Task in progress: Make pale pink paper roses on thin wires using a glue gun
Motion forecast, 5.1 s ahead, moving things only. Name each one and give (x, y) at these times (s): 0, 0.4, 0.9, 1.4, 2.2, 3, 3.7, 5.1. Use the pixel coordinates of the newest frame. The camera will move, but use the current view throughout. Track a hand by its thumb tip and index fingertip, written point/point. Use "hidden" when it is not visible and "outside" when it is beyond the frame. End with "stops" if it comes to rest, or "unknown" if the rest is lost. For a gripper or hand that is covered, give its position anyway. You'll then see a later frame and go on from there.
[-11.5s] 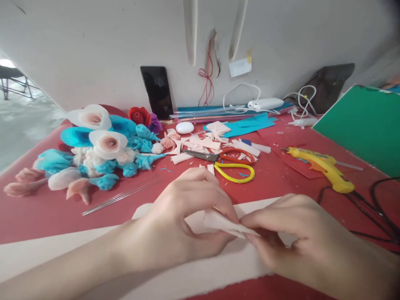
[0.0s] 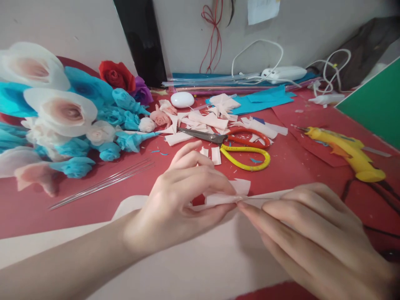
pale pink paper rose on a thin wire: (225, 198) (226, 200) (225, 204) (224, 202) (224, 182) (233, 187) (159, 98) (241, 162)
left hand: (233, 197)/(234, 198) (233, 197)/(233, 198) (231, 200)/(238, 202) (232, 198)/(236, 201) (236, 194)/(233, 169) (248, 206)/(239, 172) (177, 97)/(166, 88) unknown
right hand: (262, 221)/(241, 208) (265, 221)/(244, 209) (263, 210)/(246, 209) (263, 206)/(246, 207) (256, 201)/(231, 191) (250, 212)/(258, 236) (269, 156)/(265, 165) (246, 200)/(256, 239)

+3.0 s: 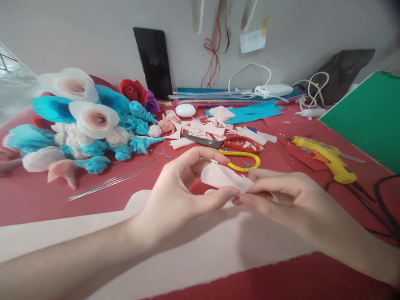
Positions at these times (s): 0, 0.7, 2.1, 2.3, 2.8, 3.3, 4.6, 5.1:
pale pink paper rose on a thin wire: (225, 178) (173, 111) (229, 155) (227, 157) (221, 165) (220, 165) (224, 192) (225, 191)
left hand: (235, 190)/(229, 164) (186, 111)/(177, 105) (248, 188)/(248, 179) (241, 184)/(252, 196) (248, 191)/(251, 185) (240, 187)/(255, 195) (235, 200)/(242, 203) (232, 202)/(242, 203)
right hand: (238, 196)/(244, 214) (256, 158)/(253, 165) (232, 181)/(239, 209) (233, 180)/(237, 208) (231, 185)/(223, 204) (234, 185)/(239, 213) (238, 190)/(236, 198) (239, 179)/(240, 190)

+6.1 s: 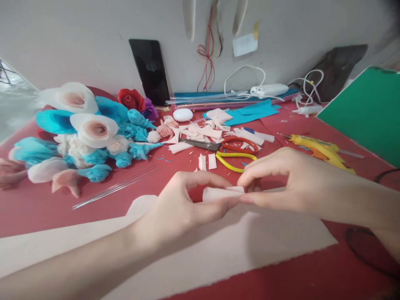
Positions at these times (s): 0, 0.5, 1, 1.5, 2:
pale pink paper rose on a thin wire: (220, 194) (220, 195) (219, 190) (218, 190) (213, 185)
left hand: (234, 199)/(236, 198) (234, 199)/(236, 197) (234, 191)/(236, 203) (234, 190)/(236, 197) (228, 186)/(229, 191)
right hand: (237, 200)/(239, 204) (238, 196)/(239, 201) (237, 201)/(240, 197) (233, 195)/(235, 197) (291, 144)/(295, 147)

